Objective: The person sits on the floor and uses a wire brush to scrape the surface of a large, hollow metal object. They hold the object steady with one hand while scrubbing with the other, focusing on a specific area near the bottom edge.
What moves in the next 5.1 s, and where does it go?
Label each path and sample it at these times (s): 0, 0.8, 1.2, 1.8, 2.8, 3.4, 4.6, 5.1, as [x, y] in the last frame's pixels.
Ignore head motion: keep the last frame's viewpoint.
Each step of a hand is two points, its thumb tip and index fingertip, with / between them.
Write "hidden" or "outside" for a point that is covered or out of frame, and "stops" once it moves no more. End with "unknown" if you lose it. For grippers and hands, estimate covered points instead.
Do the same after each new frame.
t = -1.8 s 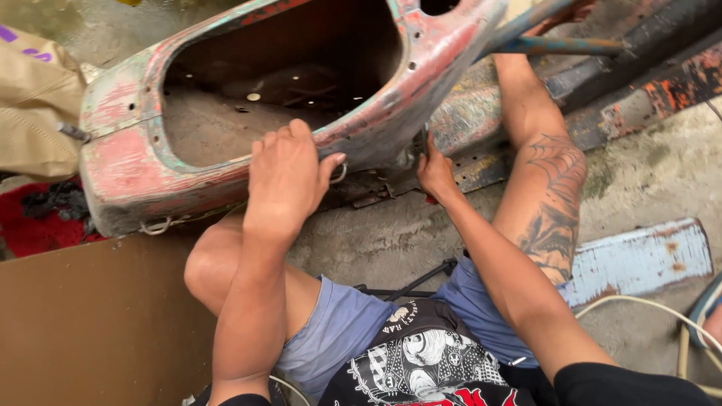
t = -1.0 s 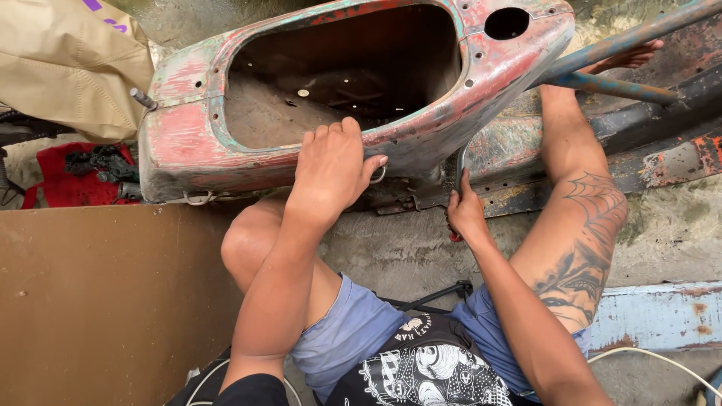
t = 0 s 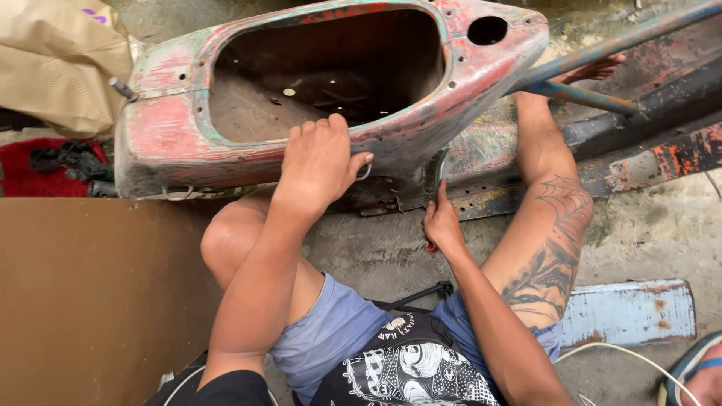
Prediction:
wire brush with red handle: [435, 195] [438, 186] [441, 182] [441, 181] [437, 209] [442, 188] [441, 198] [439, 186]
left hand: [366, 160]/[335, 140] [364, 164]/[332, 145] [354, 171]/[331, 143] [347, 175]/[330, 140] [352, 173]/[332, 138] [352, 171]/[329, 139] [357, 169]/[331, 141] [369, 161]/[331, 142]
right hand: [432, 204]/[441, 183] [435, 198]/[443, 172] [441, 190]/[446, 169] [441, 188]/[446, 169] [432, 223]/[440, 199] [436, 205]/[441, 180] [441, 209]/[446, 188] [435, 197]/[445, 175]

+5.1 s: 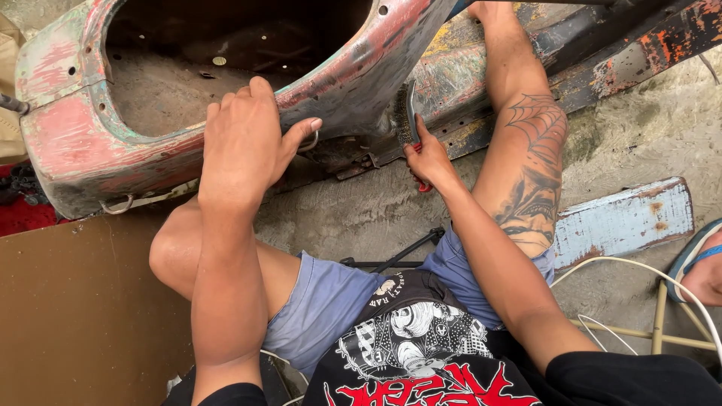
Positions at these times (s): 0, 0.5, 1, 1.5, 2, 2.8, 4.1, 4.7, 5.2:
wire brush with red handle: [412, 132] [412, 130] [413, 136] [412, 138] [411, 142] [409, 155] [411, 160] [420, 160] [411, 134]
worn pink metal scooter body: [359, 80] [358, 79] [359, 78] [359, 78] [360, 79] [363, 79] [365, 66] [366, 67] [362, 77]
right hand: [409, 144]/[416, 118] [401, 147]/[416, 113] [406, 157]/[420, 115] [408, 160]/[417, 116] [407, 166]/[416, 126] [403, 181]/[414, 139] [408, 187]/[416, 142] [415, 187]/[417, 145] [406, 156]/[416, 116]

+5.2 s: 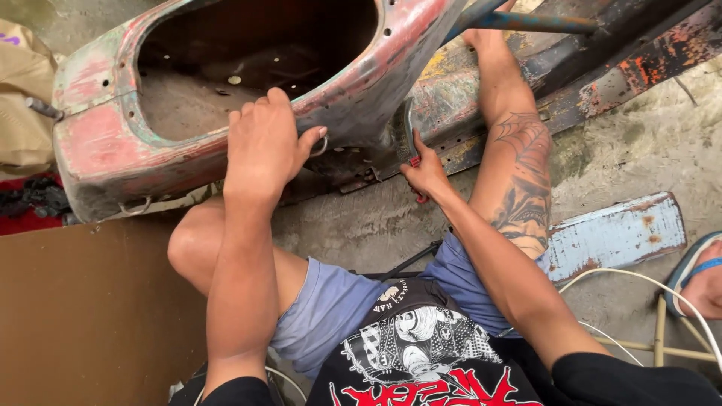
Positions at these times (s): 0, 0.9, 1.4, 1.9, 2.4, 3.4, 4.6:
wire brush with red handle: [411, 149] [412, 150] [409, 166] [408, 154] [402, 171] [387, 181] [440, 157]
right hand: [407, 169]/[415, 133] [405, 168]/[414, 136] [400, 186]/[415, 145] [406, 155]/[408, 161] [400, 170]/[399, 176] [386, 181]/[381, 191] [436, 159]/[431, 157]

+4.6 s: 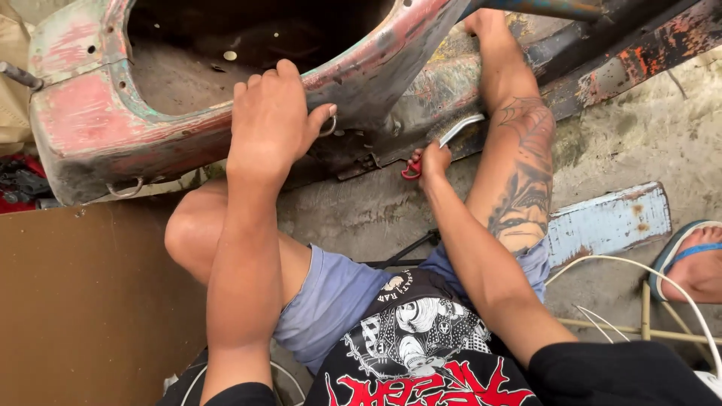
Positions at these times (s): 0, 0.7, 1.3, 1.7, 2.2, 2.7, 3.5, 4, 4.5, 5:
wire brush with red handle: [440, 142] [394, 183] [394, 175] [384, 176] [379, 181] [374, 162] [380, 170] stops
right hand: [436, 144]/[431, 143] [388, 184]/[386, 188] [400, 169]/[388, 174] [388, 173]/[381, 176] [379, 179]/[377, 184] [378, 157]/[369, 159] [381, 167]/[375, 165] [373, 171]/[363, 182] [374, 163]/[366, 172] [381, 165]/[373, 165]

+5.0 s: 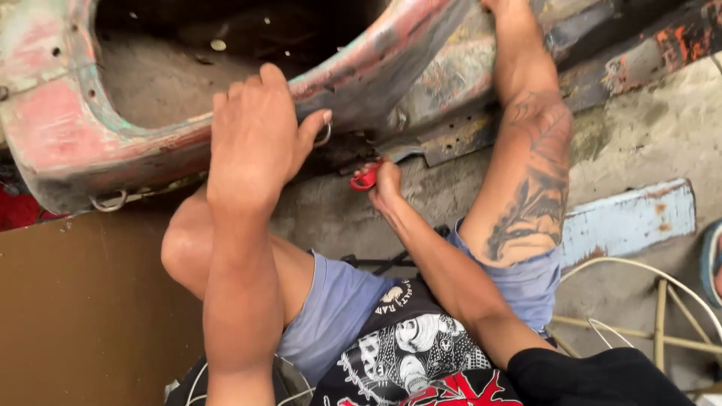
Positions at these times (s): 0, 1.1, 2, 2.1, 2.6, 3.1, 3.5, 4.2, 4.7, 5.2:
wire brush with red handle: [377, 167] [374, 174] [389, 189] [392, 185] [422, 157] [403, 165] [369, 202] [408, 176] [383, 169] [393, 174]
worn pink metal scooter body: [380, 72] [378, 73] [376, 93] [375, 92] [375, 87] [372, 89] [373, 90] [374, 81] stops
left hand: [324, 113]/[278, 102] [322, 113]/[275, 103] [288, 54]/[250, 73] [287, 52]/[251, 77] [292, 44]/[256, 91] [292, 47]/[254, 70] [292, 50]/[259, 58] [297, 56]/[247, 52] [290, 55]/[249, 77] [289, 56]/[254, 81]
right hand: [383, 158]/[375, 160] [374, 167]/[367, 176] [381, 200]/[382, 186] [386, 192]/[384, 184] [421, 156]/[416, 162] [401, 168]/[400, 172] [366, 206]/[363, 213] [401, 184]/[397, 185] [381, 166]/[375, 169] [390, 171]/[384, 174]

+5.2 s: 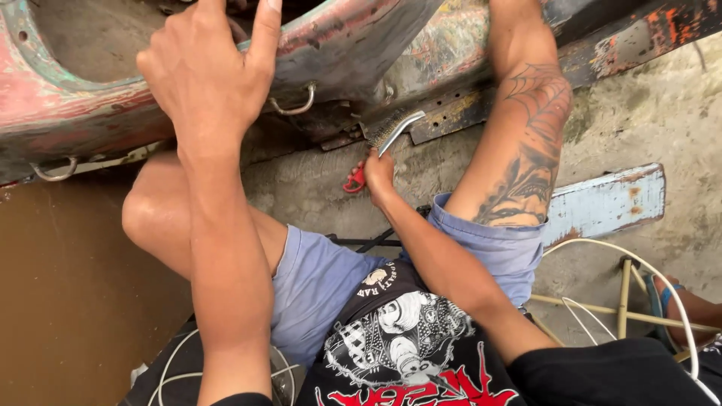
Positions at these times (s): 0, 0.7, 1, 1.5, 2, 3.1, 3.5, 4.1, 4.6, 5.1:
wire brush with red handle: [380, 148] [370, 150] [364, 157] [379, 149] [375, 142] [371, 136] [372, 138] [377, 141] [366, 141] [368, 142]
left hand: outside/[228, 28] outside/[236, 10] outside/[231, 18] outside/[228, 18] outside/[229, 23] outside/[229, 24] outside/[230, 34] outside/[232, 39] outside/[234, 34] outside/[235, 31]
right hand: [377, 145]/[371, 148] [362, 150]/[359, 154] [358, 157]/[355, 158] [376, 145]/[372, 146] [371, 140]/[365, 138] [369, 132]/[367, 134] [371, 134]/[368, 134] [377, 129]/[375, 134] [365, 137]/[363, 138] [363, 136]/[361, 139]

